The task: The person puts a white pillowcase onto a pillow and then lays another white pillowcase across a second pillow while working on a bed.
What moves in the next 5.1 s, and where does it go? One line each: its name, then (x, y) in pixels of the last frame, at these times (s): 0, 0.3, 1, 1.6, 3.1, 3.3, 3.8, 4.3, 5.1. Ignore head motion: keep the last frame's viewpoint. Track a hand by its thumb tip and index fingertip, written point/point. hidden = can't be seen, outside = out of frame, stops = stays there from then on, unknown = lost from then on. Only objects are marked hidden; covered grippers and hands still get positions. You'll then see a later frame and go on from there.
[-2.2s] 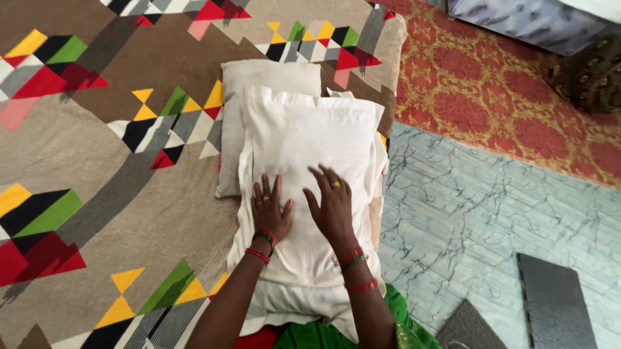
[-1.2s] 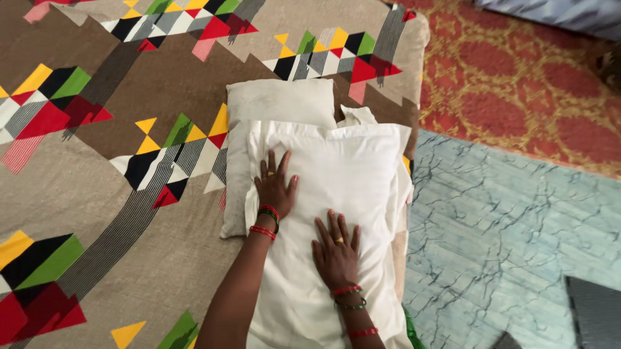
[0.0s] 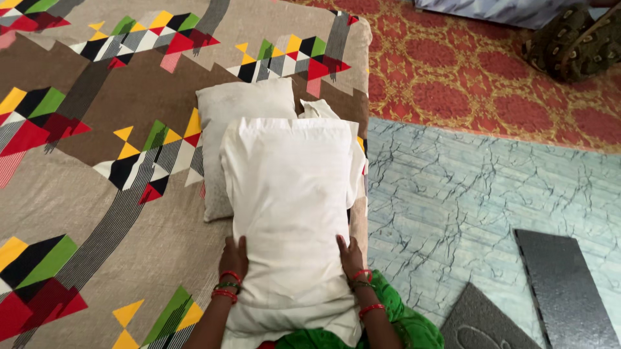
pillow in white pillowcase: (291, 223) (290, 215) (292, 217) (289, 223) (291, 214) (292, 214) (293, 232) (260, 186) (267, 220)
left hand: (241, 238)/(235, 239) (239, 245)/(228, 241) (287, 280)/(278, 279) (229, 244)/(219, 246) (253, 301)/(226, 273) (256, 298)/(228, 272) (221, 266)/(228, 250) (49, 199)/(97, 171) (276, 198)/(264, 168)
right hand: (339, 235)/(345, 236) (341, 237)/(351, 238) (312, 279)/(317, 276) (299, 309)/(304, 292) (349, 249)/(363, 242) (343, 248)/(358, 241) (384, 221)/(362, 213) (419, 181)/(404, 182) (255, 301)/(259, 260)

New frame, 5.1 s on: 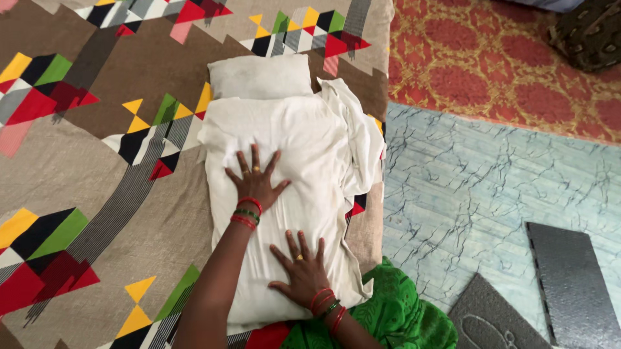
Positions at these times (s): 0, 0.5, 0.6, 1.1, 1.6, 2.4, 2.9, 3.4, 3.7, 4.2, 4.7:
left hand: (289, 182)/(277, 151) (331, 214)/(332, 184) (324, 205)/(329, 180) (320, 161)/(330, 152) (297, 149)/(296, 130) (286, 124)/(273, 108) (257, 153)/(245, 129) (262, 156)/(245, 133) (259, 230)/(247, 203) (260, 219)/(250, 193) (317, 227)/(327, 210)
right hand: (266, 286)/(271, 245) (267, 298)/(269, 259) (269, 299)/(269, 260) (270, 288)/(272, 252) (269, 271)/(276, 263) (262, 256)/(262, 228) (262, 254)/(261, 227) (262, 251)/(261, 224) (275, 266)/(290, 231) (276, 270)/(288, 233) (300, 272)/(314, 241)

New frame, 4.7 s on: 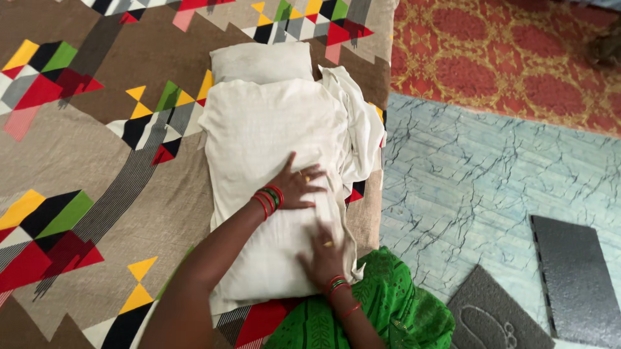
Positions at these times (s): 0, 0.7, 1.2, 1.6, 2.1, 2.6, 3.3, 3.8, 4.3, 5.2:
pillow in white pillowcase: (277, 186) (277, 186) (277, 186) (277, 186) (277, 186) (277, 187) (282, 116) (277, 207) stops
left hand: (315, 208)/(326, 192) (319, 169)/(324, 158) (316, 154)/(326, 140) (305, 122)/(310, 107) (305, 116)/(307, 100) (226, 157)/(212, 158) (310, 144)/(313, 126) (315, 262)/(326, 254) (248, 204)/(235, 177) (357, 161)/(331, 133)
right hand: (299, 252)/(313, 223) (295, 216)/(311, 190) (299, 215)/(312, 188) (300, 217)/(313, 189) (301, 215)/(312, 189) (305, 214)/(319, 191) (296, 175)/(314, 155) (318, 228)/(313, 215) (313, 187)/(330, 162) (336, 195)/(354, 177)

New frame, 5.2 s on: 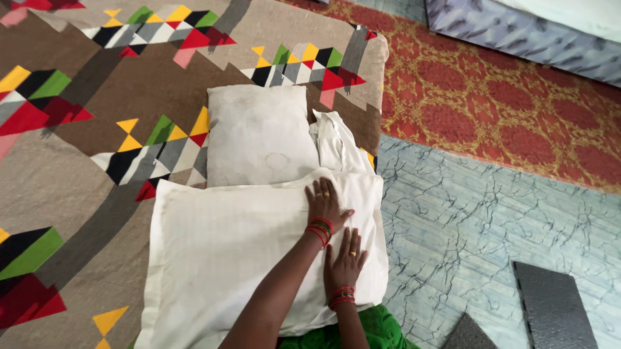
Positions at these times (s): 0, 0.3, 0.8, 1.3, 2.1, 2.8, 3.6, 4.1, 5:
left hand: (352, 209)/(326, 179) (351, 210)/(327, 181) (277, 246)/(265, 215) (259, 245)/(253, 216) (262, 321)/(268, 292) (219, 291)/(218, 260) (230, 246)/(229, 223) (249, 221)/(248, 200) (248, 219)/(247, 199)
right hand: (330, 246)/(349, 227) (331, 245)/(344, 227) (331, 247)/(342, 226) (331, 244)/(342, 223) (284, 286)/(283, 261) (284, 279)/(287, 256) (261, 240)/(270, 213) (268, 232)/(271, 211) (313, 206)/(326, 187)

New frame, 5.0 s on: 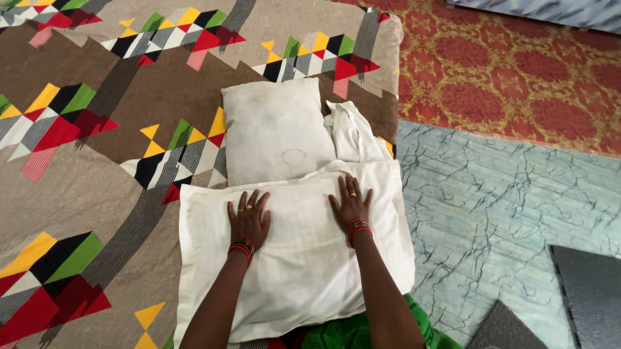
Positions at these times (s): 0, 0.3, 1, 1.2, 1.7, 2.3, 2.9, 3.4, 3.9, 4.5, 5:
left hand: (268, 212)/(266, 193) (291, 208)/(288, 188) (329, 210)/(333, 186) (338, 206)/(339, 184) (357, 200)/(357, 178) (380, 208)/(382, 190) (378, 201)/(374, 182) (294, 213)/(290, 190) (297, 217)/(291, 193) (281, 294)/(287, 266) (245, 294)/(240, 267)
right hand: (331, 196)/(342, 175) (354, 216)/(368, 197) (341, 220)/(358, 200) (344, 222)/(357, 202) (351, 240)/(379, 225) (352, 249)/(377, 230) (354, 251)/(376, 230) (360, 253)/(380, 232) (353, 247)/(366, 225) (303, 269)/(305, 242) (304, 271)/(306, 245)

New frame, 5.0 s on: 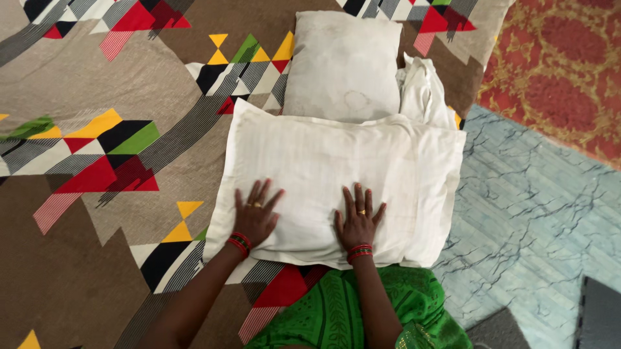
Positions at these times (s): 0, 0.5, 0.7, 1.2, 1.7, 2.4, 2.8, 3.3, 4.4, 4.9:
left hand: (278, 213)/(281, 187) (267, 215)/(275, 191) (266, 203)/(270, 182) (270, 173)/(267, 151) (297, 153)/(296, 129) (296, 154)/(296, 129) (325, 146)/(327, 124) (324, 149)/(327, 126) (269, 193)/(269, 169) (268, 186)/(263, 164)
right hand: (338, 211)/(347, 187) (339, 211)/(347, 187) (337, 211)/(346, 187) (338, 213)/(347, 189) (339, 209)/(348, 188) (348, 155)/(373, 137) (351, 154)/(373, 137) (361, 146)/(375, 128) (405, 211)/(426, 199) (403, 203)/(445, 200)

